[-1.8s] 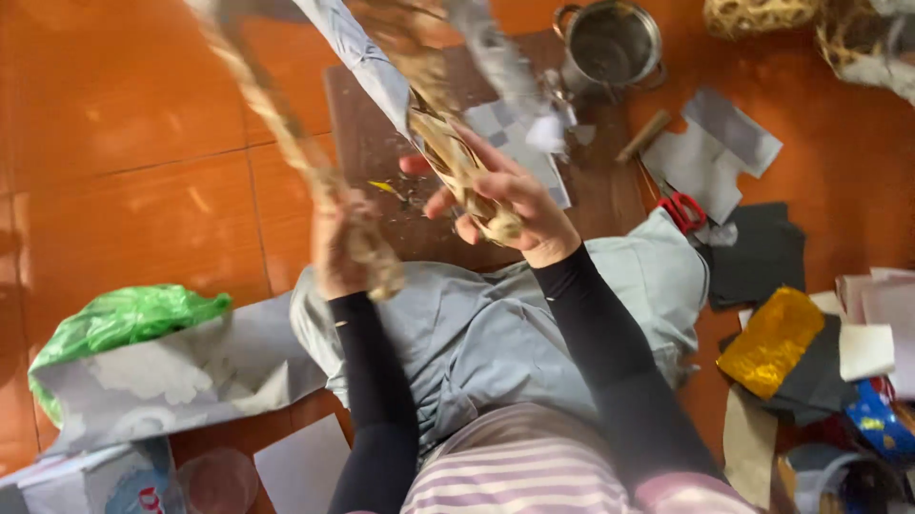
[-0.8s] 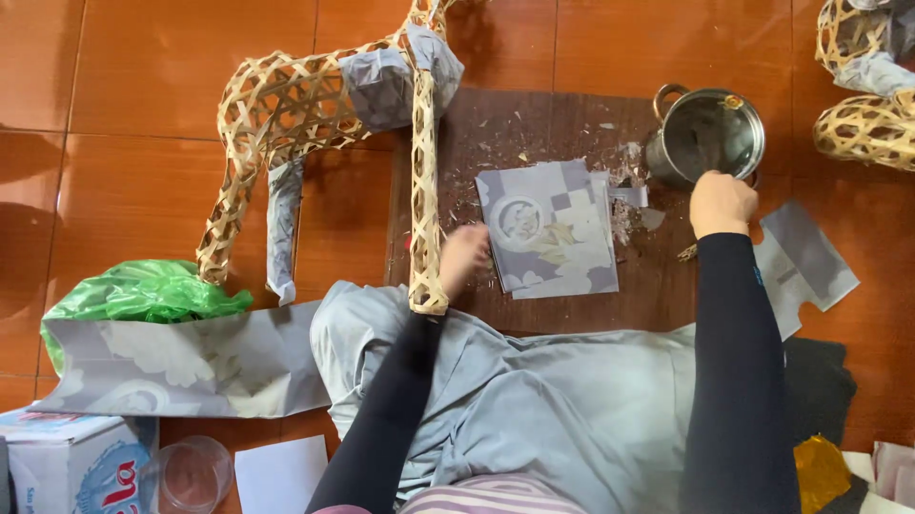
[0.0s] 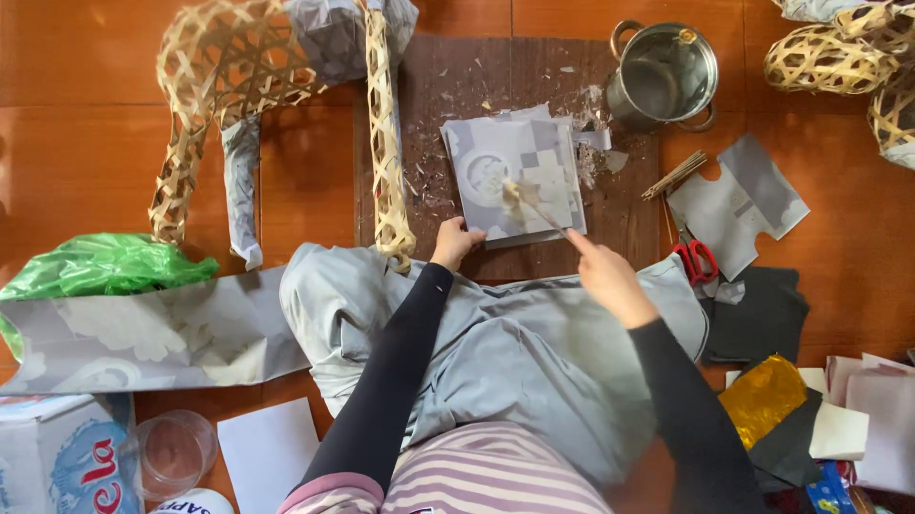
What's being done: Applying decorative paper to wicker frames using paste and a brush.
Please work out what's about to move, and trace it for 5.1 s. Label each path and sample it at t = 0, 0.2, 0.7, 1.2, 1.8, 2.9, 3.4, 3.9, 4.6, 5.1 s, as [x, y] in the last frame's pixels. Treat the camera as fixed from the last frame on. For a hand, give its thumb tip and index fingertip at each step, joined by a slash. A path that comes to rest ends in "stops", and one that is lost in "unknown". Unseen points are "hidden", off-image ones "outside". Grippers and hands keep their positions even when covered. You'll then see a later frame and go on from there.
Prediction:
woven bamboo horse frame: [279, 50] [279, 50] [279, 50] [279, 50] [279, 50] [279, 50] [333, 66] [335, 97] [317, 109] [317, 109]
long-handled paste brush: [543, 214] [528, 169] [496, 264] [521, 271] [502, 184] [651, 126] stops
grey patterned paper sheet: [515, 177] [515, 177] [515, 177] [515, 177] [515, 177] [516, 194] [607, 219] [504, 237] [412, 155] [414, 165]
left hand: [485, 233]/[480, 227] [487, 235]/[483, 226] [474, 222]/[478, 224] [467, 217]/[477, 219] [464, 218]/[472, 218] [465, 195]/[474, 200] [465, 120]/[462, 125] [408, 156]/[422, 147] [354, 167]/[358, 168] [352, 173]/[355, 175]
right hand: [584, 259]/[571, 228] [555, 217]/[549, 185] [530, 337]/[525, 291] [559, 330]/[555, 298] [523, 218]/[520, 204] [550, 207]/[537, 191] [667, 222]/[647, 203] [455, 127]/[482, 134] [408, 56]/[428, 74] [408, 56]/[427, 68]

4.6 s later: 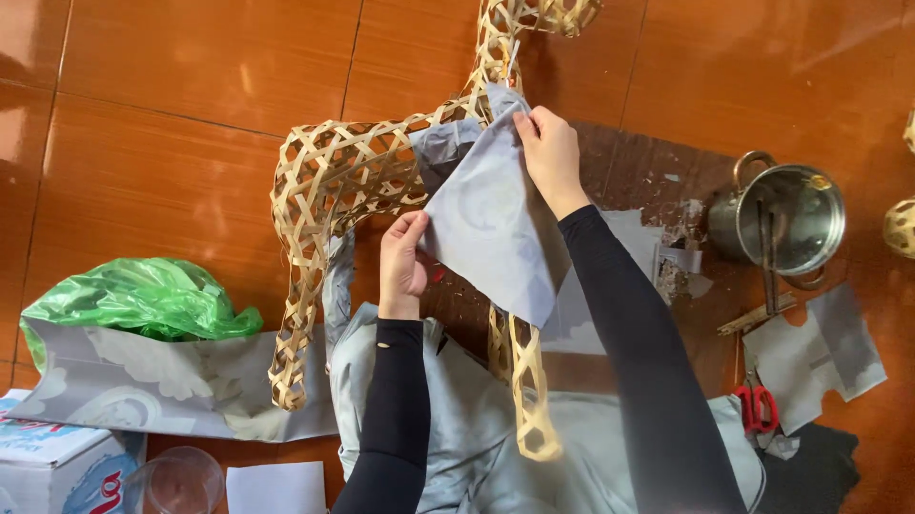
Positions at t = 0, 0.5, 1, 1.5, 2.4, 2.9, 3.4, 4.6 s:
woven bamboo horse frame: [403, 164] [403, 164] [403, 164] [403, 164] [386, 152] [385, 152] [402, 151] outside
grey patterned paper sheet: [489, 214] [486, 223] [476, 222] [490, 221] [502, 215] [496, 216] [511, 176] [515, 32]
left hand: [422, 215]/[426, 216] [418, 218]/[420, 219] [420, 221]/[423, 222] [475, 178]/[477, 149] [511, 145]/[487, 99] [501, 135]/[466, 102] [501, 237]/[524, 225] [423, 250]/[405, 234]
right hand: [517, 113]/[533, 134] [515, 105]/[531, 120] [485, 179]/[512, 130] [467, 178]/[528, 124] [550, 280]/[475, 265] [528, 214]/[501, 205] [484, 228]/[499, 186] [545, 325]/[545, 284]

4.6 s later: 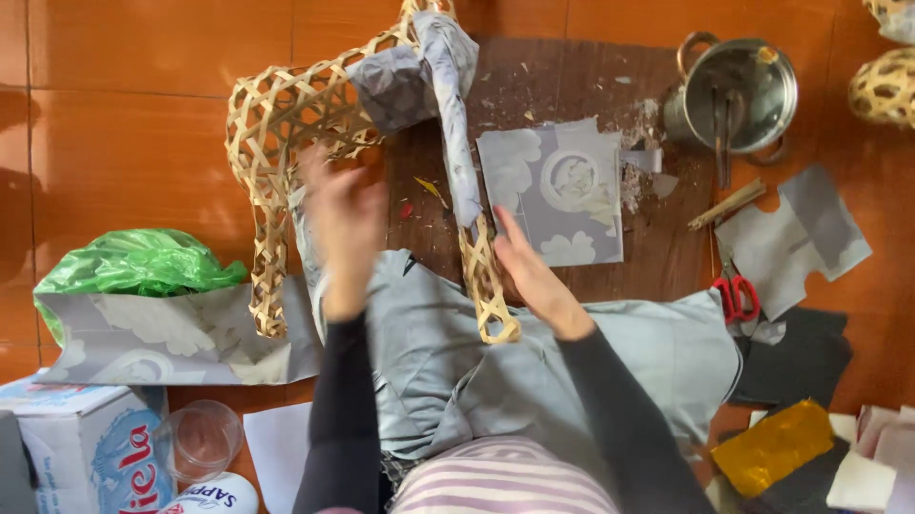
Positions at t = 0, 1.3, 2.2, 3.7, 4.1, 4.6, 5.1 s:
long-handled paste brush: [722, 138] [722, 138] [722, 138] [722, 138] [722, 138] [722, 138] [693, 114]
grey patterned paper sheet: [555, 196] [550, 180] [531, 154] [575, 161] [563, 198] [526, 195] [514, 204]
stack of grey patterned papers: [552, 200] [552, 200] [676, 222] [776, 213] stops
left hand: [376, 188]/[354, 173] [507, 236]/[485, 229] [472, 200]/[477, 199] [542, 173]/[543, 176] [490, 227]/[494, 229] [481, 224]/[484, 217] [470, 225]/[474, 205]
right hand: [498, 241]/[497, 207] [597, 230]/[610, 230] [655, 305]/[668, 303] [703, 265]/[703, 261] [707, 247]/[713, 241] [751, 169]/[754, 152] [688, 141]/[710, 132]

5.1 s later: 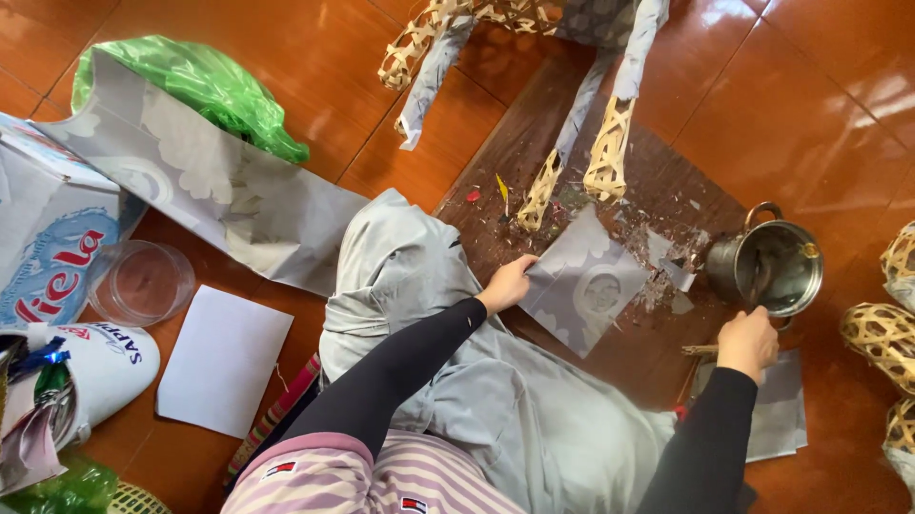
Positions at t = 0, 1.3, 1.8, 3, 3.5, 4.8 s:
long-handled paste brush: [755, 293] [575, 343] [580, 335] [574, 362] [596, 253] [589, 374]
grey patterned paper sheet: [583, 281] [589, 258] [595, 263] [582, 280] [591, 284] [591, 284]
left hand: [525, 278]/[537, 264] [529, 276]/[537, 267] [535, 283]/[542, 272] [518, 259]/[526, 263] [522, 265]/[528, 267] [523, 270]/[528, 275]
right hand: [735, 311]/[754, 313] [555, 405]/[585, 366] [571, 383]/[587, 360] [575, 411]/[573, 395] [575, 290]/[577, 285] [580, 419]/[582, 398]

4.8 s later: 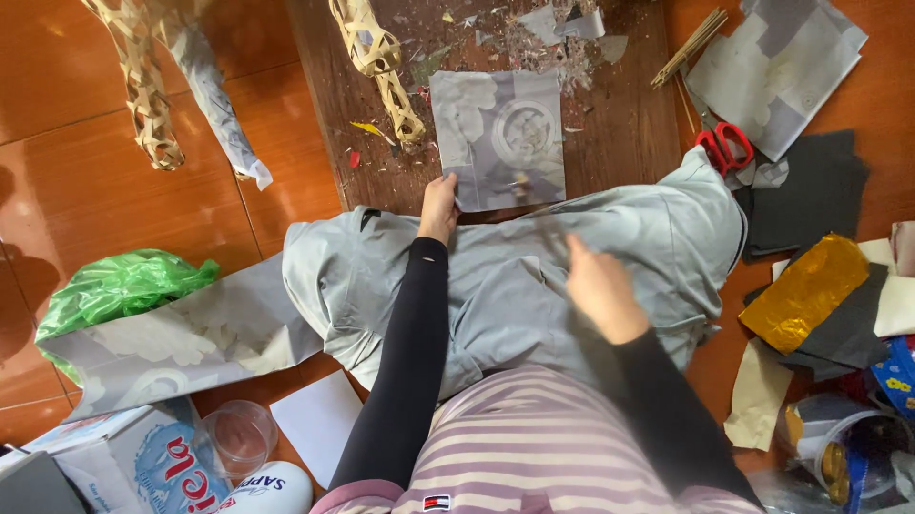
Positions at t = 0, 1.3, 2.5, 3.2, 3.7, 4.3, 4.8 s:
woven bamboo horse frame: [150, 43] [150, 43] [363, 14] [367, 76] outside stops
long-handled paste brush: [548, 221] outside stops
grey patterned paper sheet: [499, 140] [505, 106] [652, 141] [607, 152] [512, 241] [425, 141] [418, 147]
left hand: [454, 171]/[463, 172] [377, 167]/[371, 152] [319, 6]/[361, 2] [423, 152]/[452, 142] [460, 263]/[464, 208] [333, 116]/[344, 143] [336, 120]/[353, 140]
right hand: [578, 260]/[571, 239] [535, 145]/[516, 130] [683, 239]/[678, 229] [638, 245]/[618, 222] [523, 258]/[526, 247] [358, 20]/[390, 39] [352, 16]/[371, 27]

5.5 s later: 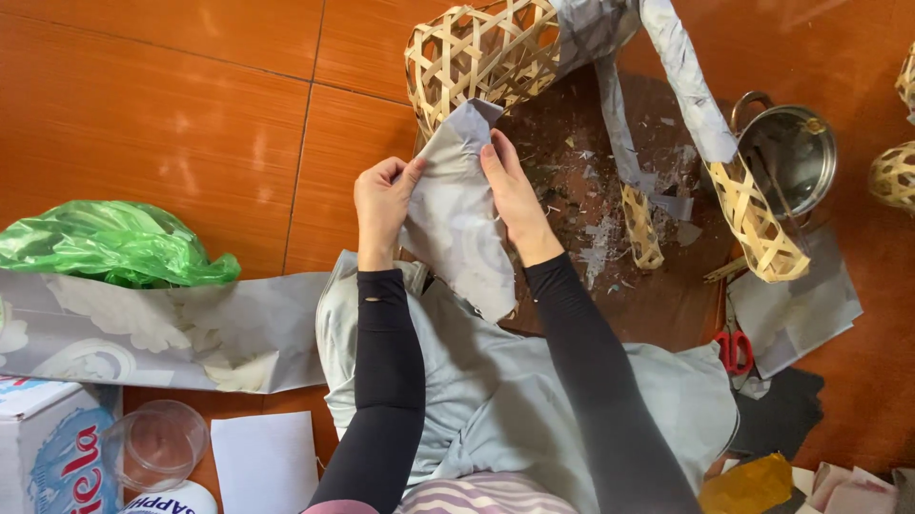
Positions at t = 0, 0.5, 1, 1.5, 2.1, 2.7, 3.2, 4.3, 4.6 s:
woven bamboo horse frame: [536, 43] [536, 43] [548, 73] [551, 59] [533, 67] [551, 12] [530, 25] [508, 50] outside
long-handled paste brush: [775, 193] [775, 193] [775, 193] [775, 193] [804, 196] [833, 199] [701, 269] [802, 232] [809, 237]
grey patterned paper sheet: [457, 211] [458, 201] [486, 172] [476, 162] [491, 173] [463, 167] [459, 183] [447, 196] [434, 99]
left hand: [421, 160]/[416, 184] [518, 202]/[464, 169] [520, 202]/[460, 156] [515, 200]/[502, 166] [523, 200]/[505, 170] [493, 185]/[483, 158] [481, 174]/[478, 159] [457, 196]/[471, 151] [419, 72]/[465, 48]
right hand: [487, 147]/[489, 130] [510, 163]/[470, 166] [503, 274]/[502, 239] [471, 133]/[500, 87] [507, 295]/[533, 238] [772, 202]/[779, 187] [672, 309]/[662, 297] [744, 270]/[788, 239] [705, 317]/[749, 295]

